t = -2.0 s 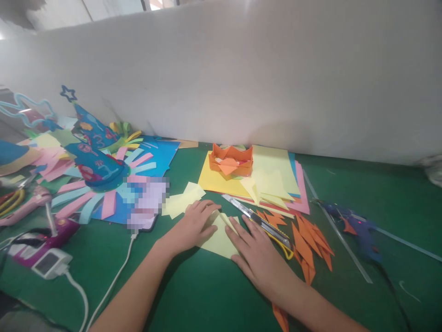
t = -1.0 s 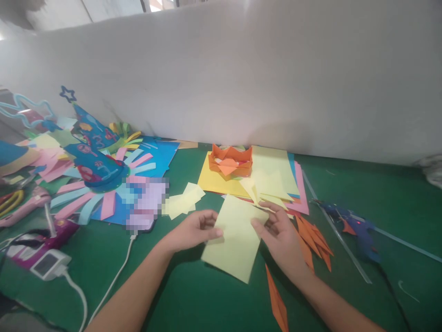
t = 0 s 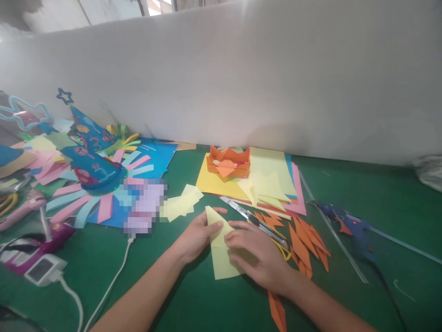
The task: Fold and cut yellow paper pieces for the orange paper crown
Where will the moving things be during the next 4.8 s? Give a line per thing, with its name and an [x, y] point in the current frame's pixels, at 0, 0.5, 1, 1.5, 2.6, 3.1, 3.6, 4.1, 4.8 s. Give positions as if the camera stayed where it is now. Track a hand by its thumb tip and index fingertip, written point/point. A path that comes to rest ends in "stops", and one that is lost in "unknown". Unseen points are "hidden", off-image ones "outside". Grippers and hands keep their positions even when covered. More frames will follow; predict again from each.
pale yellow paper sheet: [224, 245] [233, 248] [231, 244] [231, 245] [236, 251] [236, 254] [237, 266] [238, 270] [233, 268]
left hand: [226, 222]/[225, 212] [230, 229]/[224, 211] [222, 219]/[213, 216] [224, 223]/[214, 219] [229, 230]/[223, 221] [229, 227]/[227, 224] [230, 238]/[222, 235] [229, 240]/[229, 240] [225, 238]/[234, 236]
right hand: [235, 254]/[227, 249] [231, 236]/[247, 247] [229, 232]/[236, 237] [229, 233]/[238, 238] [229, 227]/[231, 232] [228, 231]/[238, 239] [232, 224]/[237, 231] [233, 227]/[239, 235] [233, 223]/[233, 229]

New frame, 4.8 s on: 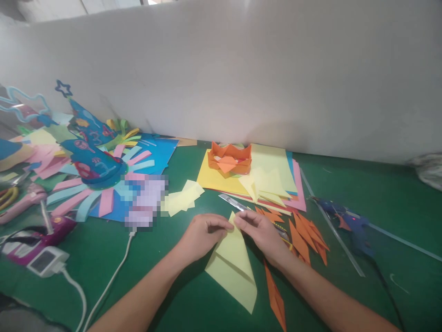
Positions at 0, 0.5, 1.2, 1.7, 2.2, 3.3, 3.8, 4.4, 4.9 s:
pale yellow paper sheet: [233, 261] [233, 269] [229, 272] [227, 269] [223, 245] [215, 239] stops
left hand: [226, 232]/[234, 230] [226, 237]/[240, 235] [231, 239]/[239, 238] [228, 236]/[237, 238] [216, 222]/[224, 219] [209, 218]/[216, 219] [212, 222]/[214, 217] [208, 234]/[215, 217] [212, 229]/[213, 217]
right hand: [234, 217]/[233, 224] [233, 220]/[236, 226] [235, 218]/[237, 227] [234, 217]/[235, 226] [236, 220]/[234, 219] [224, 245]/[212, 237] [224, 243]/[213, 239] [225, 242]/[214, 239] [218, 237]/[220, 238]

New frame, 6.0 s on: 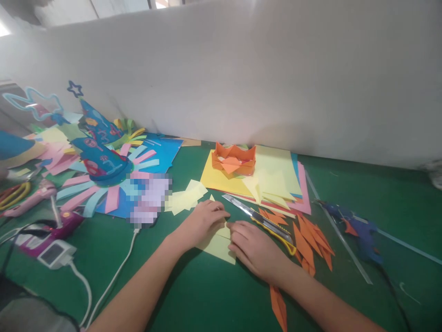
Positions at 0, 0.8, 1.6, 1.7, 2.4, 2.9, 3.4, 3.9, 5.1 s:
pale yellow paper sheet: [220, 236] [221, 242] [230, 231] [230, 218] [220, 235] [218, 236] [219, 235] [219, 230] [221, 219]
left hand: [226, 221]/[231, 219] [224, 222]/[221, 224] [226, 220]/[223, 223] [221, 215]/[222, 219] [199, 227]/[211, 240] [220, 221]/[228, 223] [215, 222]/[225, 223] [215, 219]/[217, 226] [215, 225]/[220, 231]
right hand: [231, 245]/[231, 247] [234, 240]/[232, 230] [236, 240]/[237, 215] [239, 235]/[237, 218] [232, 266]/[222, 243] [235, 257]/[226, 240] [238, 252]/[231, 246] [233, 231]/[231, 237] [227, 239]/[220, 240]

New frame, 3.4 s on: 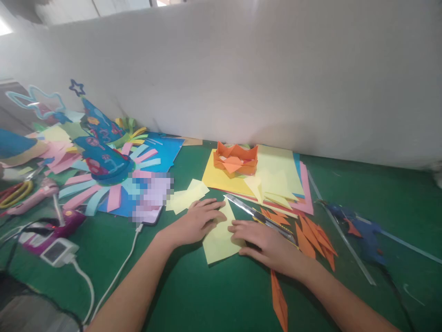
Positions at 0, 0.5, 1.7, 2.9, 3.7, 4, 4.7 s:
pale yellow paper sheet: [221, 234] [221, 229] [223, 218] stops
left hand: [216, 222]/[227, 222] [217, 218]/[219, 225] [217, 225]/[222, 230] [211, 224]/[223, 227] [213, 231]/[226, 228] [215, 231]/[226, 228] [213, 233]/[229, 226]
right hand: [240, 251]/[233, 245] [235, 230]/[233, 236] [229, 238]/[221, 239] [234, 237]/[223, 228] [230, 240]/[222, 234] [227, 241]/[219, 237] [237, 235]/[226, 229]

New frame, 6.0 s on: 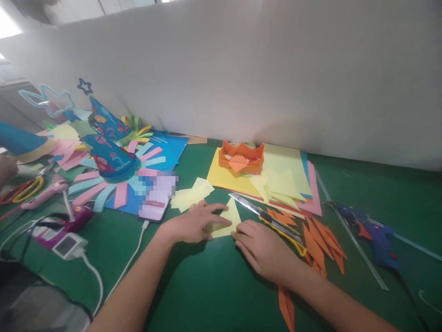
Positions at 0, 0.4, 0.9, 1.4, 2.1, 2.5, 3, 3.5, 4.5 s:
yellow and black utility knife: [271, 221] [271, 221] [265, 216] [265, 215] [274, 224] [274, 227] [268, 233] [262, 235] [248, 237]
left hand: [210, 236]/[231, 227] [206, 237]/[233, 225] [205, 238]/[227, 226] [204, 236]/[223, 234] [214, 218]/[231, 215] [216, 219]/[233, 219] [213, 223]/[233, 217] [207, 225]/[232, 214] [209, 224]/[231, 214]
right hand: [239, 240]/[233, 242] [252, 235]/[248, 240] [264, 219]/[253, 208] [270, 219]/[252, 208] [270, 223]/[244, 221] [278, 226]/[248, 226] [272, 233]/[245, 229] [265, 237]/[239, 231] [254, 240]/[229, 235]

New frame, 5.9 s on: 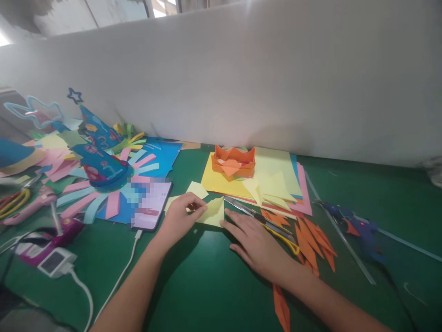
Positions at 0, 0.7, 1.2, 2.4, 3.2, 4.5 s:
pale yellow paper sheet: [213, 212] [208, 224] [269, 181] [269, 186] stops
pale yellow paper offcut strip: [195, 208] [192, 205] [190, 197] [177, 209] stops
yellow and black utility knife: [264, 224] [264, 224] [264, 224] [264, 224] [263, 226] [302, 189]
orange paper crown: [233, 163] [233, 163] [233, 163] [205, 176] [206, 192] [217, 199]
left hand: [206, 207]/[204, 211] [193, 193]/[187, 188] [188, 197]/[189, 193] [209, 197]/[212, 192] [207, 200]/[204, 189] [219, 208]/[217, 207]
right hand: [233, 242]/[221, 225] [236, 244]/[220, 232] [280, 192]/[279, 178] [223, 182]/[214, 178] [270, 229]/[262, 223] [348, 232]/[363, 234]

